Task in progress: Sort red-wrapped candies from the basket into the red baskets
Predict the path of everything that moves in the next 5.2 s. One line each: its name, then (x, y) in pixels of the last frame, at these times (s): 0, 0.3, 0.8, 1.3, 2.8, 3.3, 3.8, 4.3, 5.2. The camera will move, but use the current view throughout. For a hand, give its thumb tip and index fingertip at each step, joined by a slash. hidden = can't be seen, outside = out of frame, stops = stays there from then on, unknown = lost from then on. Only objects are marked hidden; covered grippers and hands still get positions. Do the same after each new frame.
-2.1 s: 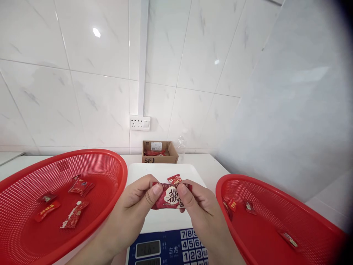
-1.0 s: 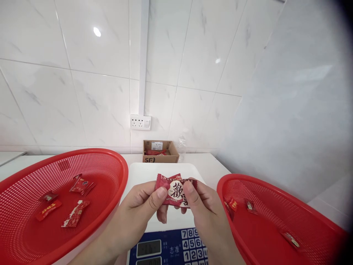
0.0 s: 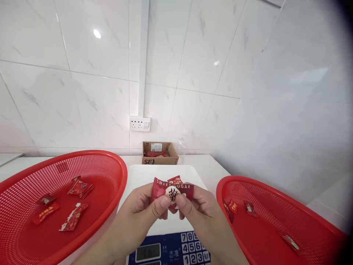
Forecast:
dark red candy with white label: (173, 194) (172, 195) (169, 195) (172, 187) (175, 190) (170, 190) (167, 192) (165, 187) (165, 185)
left hand: (172, 193)/(172, 211) (175, 195)/(171, 208) (158, 183)/(158, 202) (168, 183)/(169, 192) (171, 189)/(169, 195) (166, 182)/(166, 191) (163, 181)/(166, 192) (171, 187)/(168, 192) (171, 186)/(171, 184)
right hand: (175, 191)/(164, 206) (177, 184)/(175, 196) (175, 185)/(173, 200) (181, 177)/(177, 192) (180, 180)/(179, 189) (177, 179)/(173, 184) (174, 184)/(169, 189) (168, 186)/(167, 188) (171, 181)/(171, 188)

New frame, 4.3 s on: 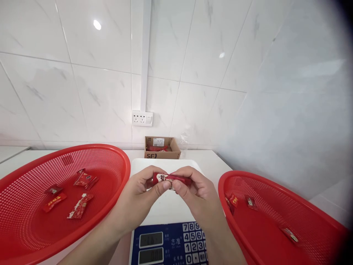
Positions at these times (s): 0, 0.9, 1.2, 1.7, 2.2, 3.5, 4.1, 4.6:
dark red candy with white label: (168, 180) (168, 178) (169, 179) (169, 178) (170, 182) (173, 178) (179, 179) (174, 180)
left hand: (174, 180)/(171, 185) (175, 179)/(174, 177) (174, 179)/(175, 179) (169, 172)/(166, 179) (171, 171)/(164, 179) (174, 177)/(176, 173) (171, 176)/(169, 190) (166, 170)/(161, 186)
right hand: (172, 180)/(170, 182) (174, 174)/(174, 181) (171, 173)/(174, 182) (171, 172)/(173, 183) (172, 171)/(176, 183) (177, 172)/(175, 179) (183, 167)/(183, 178) (183, 167)/(184, 182)

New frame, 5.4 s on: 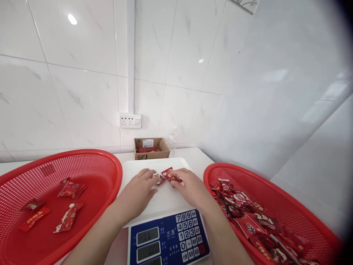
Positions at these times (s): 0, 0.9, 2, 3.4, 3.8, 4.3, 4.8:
dark red candy with white label: (159, 178) (155, 174) stops
red candy with gold and white pattern: (173, 175) (173, 175) (173, 175) (173, 175) (162, 177) (162, 178) (163, 180)
small dark red and black candy: hidden hidden hidden (184, 183) (163, 183) (168, 181) (170, 180)
left hand: (153, 188)/(162, 181) (160, 192)/(163, 180) (160, 194)/(163, 182) (166, 206)/(168, 199) (158, 202)/(166, 198) (153, 200)/(165, 198) (152, 196)/(159, 195)
right hand: (173, 179)/(167, 175) (247, 220)/(233, 196) (237, 227)/(234, 219) (174, 174)/(174, 176) (157, 175)/(155, 174) (158, 184)/(153, 176) (166, 187)/(162, 177)

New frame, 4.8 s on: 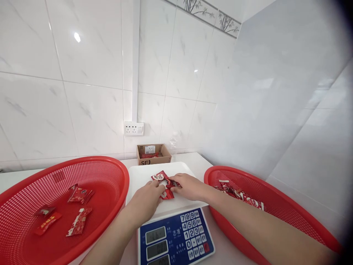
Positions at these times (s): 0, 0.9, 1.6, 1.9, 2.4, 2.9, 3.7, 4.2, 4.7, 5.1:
red candy with gold and white pattern: (167, 183) (168, 183) (175, 184) (179, 185) (176, 191) (176, 187) stops
left hand: (159, 198)/(165, 197) (158, 194)/(165, 195) (156, 188)/(159, 184) (161, 197)/(164, 190) (163, 198)/(167, 191) (170, 195)/(169, 181) (172, 190)/(169, 176) (171, 190)/(168, 176) (172, 192)/(168, 177) (171, 193)/(168, 179)

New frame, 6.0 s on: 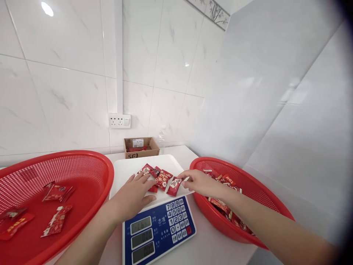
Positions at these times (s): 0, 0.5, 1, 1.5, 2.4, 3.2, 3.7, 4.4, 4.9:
red candy with gold and white pattern: (163, 179) (163, 179) (161, 176) (160, 175) (163, 177) (165, 173) (170, 173) (166, 170) (170, 171)
dark red candy with white label: (174, 185) (168, 186) (164, 185) (164, 182) (169, 186) (162, 182) (166, 184) (161, 179) (160, 186)
left hand: (154, 196)/(158, 183) (146, 187)/(156, 183) (151, 190)/(151, 178) (150, 191)/(152, 186) (149, 190)/(150, 180) (149, 188)/(152, 177) (152, 191)/(151, 177) (152, 190)/(148, 177) (147, 191)/(149, 183)
right hand: (182, 183)/(176, 181) (173, 186)/(167, 183) (170, 188)/(167, 189) (163, 177)/(161, 177) (168, 196)/(158, 169) (163, 181)/(158, 166) (169, 181)/(165, 171) (160, 183)/(156, 172) (164, 190)/(154, 181)

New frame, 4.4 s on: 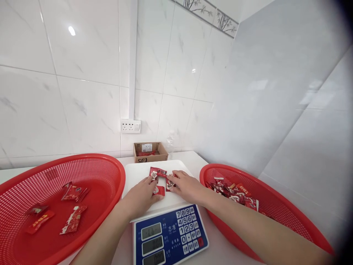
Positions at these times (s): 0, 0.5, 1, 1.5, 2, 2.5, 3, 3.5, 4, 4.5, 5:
red candy with gold and white pattern: (176, 175) (180, 177) (177, 179) (177, 176) (177, 176) (181, 178) (205, 166) hidden hidden hidden hidden
dark red candy with white label: (170, 185) (170, 192) (171, 192) (170, 189) (170, 189) (170, 189) (170, 189) (170, 189) (170, 189) (170, 189) (169, 193)
small red candy with white print: hidden hidden hidden hidden hidden hidden hidden hidden (217, 168) (168, 181) (170, 182)
left hand: (163, 195)/(158, 182) (158, 196)/(159, 188) (150, 191)/(159, 190) (152, 193)/(158, 190) (150, 177)/(155, 174) (155, 188)/(159, 185) (158, 188)/(161, 182) (163, 186)/(163, 176) (162, 187)/(163, 177) (159, 199)/(162, 191) (159, 196)/(163, 188)
right hand: (170, 189)/(166, 177) (174, 196)/(164, 186) (175, 185)/(169, 175) (170, 193)/(164, 182) (221, 193)/(211, 184) (185, 189)/(176, 174) (199, 170)/(197, 165) unknown

